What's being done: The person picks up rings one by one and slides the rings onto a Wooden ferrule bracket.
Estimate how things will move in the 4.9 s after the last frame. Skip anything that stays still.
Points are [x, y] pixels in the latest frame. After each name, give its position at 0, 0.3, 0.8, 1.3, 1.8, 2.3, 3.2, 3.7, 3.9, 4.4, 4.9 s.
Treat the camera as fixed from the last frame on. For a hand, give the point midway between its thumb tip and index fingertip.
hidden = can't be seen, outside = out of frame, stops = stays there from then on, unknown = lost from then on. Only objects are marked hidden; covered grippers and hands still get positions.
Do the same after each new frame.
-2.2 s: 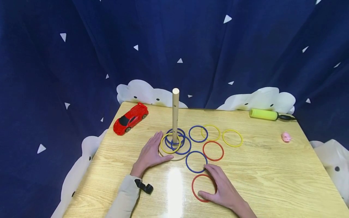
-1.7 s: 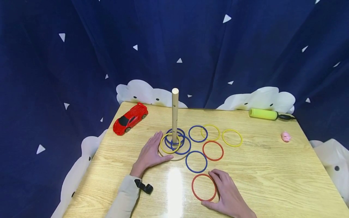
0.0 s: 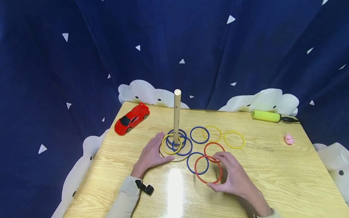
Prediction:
red plastic ring: [208, 170] [210, 152] [208, 113] [188, 94] [182, 113] [179, 131] [176, 137] stops
right hand: [211, 170] [213, 154] [212, 114] [193, 96] [186, 115] [182, 132] [185, 136] [205, 139] [214, 140] [237, 140] [236, 141]

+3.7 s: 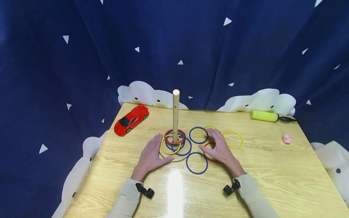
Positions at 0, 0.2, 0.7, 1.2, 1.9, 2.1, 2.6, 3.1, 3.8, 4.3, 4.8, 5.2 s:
yellow plastic ring: [233, 140] [233, 140] [233, 140] [233, 140] [233, 142] [233, 142] [233, 142] [234, 142] [234, 125] [222, 109] [201, 96] [182, 104]
right hand: [204, 138] [212, 139] [236, 140] [235, 140] [234, 142] [235, 143] [235, 143] [236, 143] [237, 125] [226, 111] [205, 98] [186, 106]

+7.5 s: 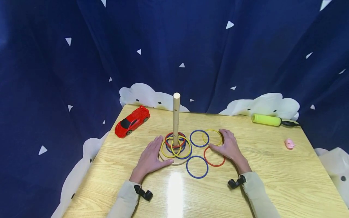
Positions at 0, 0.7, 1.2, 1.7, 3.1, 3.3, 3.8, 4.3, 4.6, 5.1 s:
yellow plastic ring: [212, 137] [215, 135] [216, 137] [223, 138] [222, 130] [218, 120] [205, 99] [184, 99] [181, 107] [178, 126]
right hand: [216, 138] [218, 135] [219, 138] [226, 138] [225, 131] [222, 122] [209, 101] [188, 101] [185, 108] [182, 126]

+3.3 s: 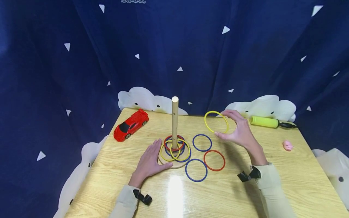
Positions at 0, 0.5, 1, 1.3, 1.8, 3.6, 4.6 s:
yellow plastic ring: [216, 123] [203, 102] [182, 102] [179, 110] [177, 128] [173, 142] [173, 142]
right hand: [220, 124] [207, 104] [186, 104] [183, 111] [181, 129] [206, 150] [217, 161]

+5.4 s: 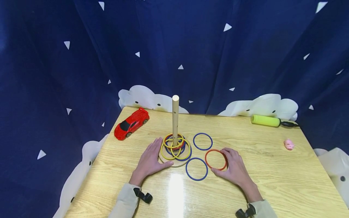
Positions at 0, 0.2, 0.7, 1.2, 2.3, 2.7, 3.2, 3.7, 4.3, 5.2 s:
red plastic ring: [216, 160] [216, 161] [218, 158] [219, 135] [183, 109] [182, 128] [182, 141] [181, 147] stops
right hand: [218, 160] [218, 161] [219, 158] [221, 136] [187, 111] [185, 128] [184, 142] [189, 144] [205, 142] [206, 144]

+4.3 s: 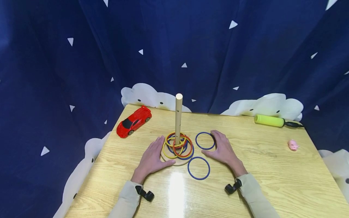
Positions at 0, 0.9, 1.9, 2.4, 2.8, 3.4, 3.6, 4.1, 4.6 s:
blue plastic ring: [206, 140] [206, 142] [208, 140] [210, 125] [209, 106] [189, 99] [183, 108] [182, 126] [181, 137]
right hand: [208, 141] [208, 143] [210, 142] [212, 126] [212, 108] [193, 102] [187, 110] [186, 126] [183, 137]

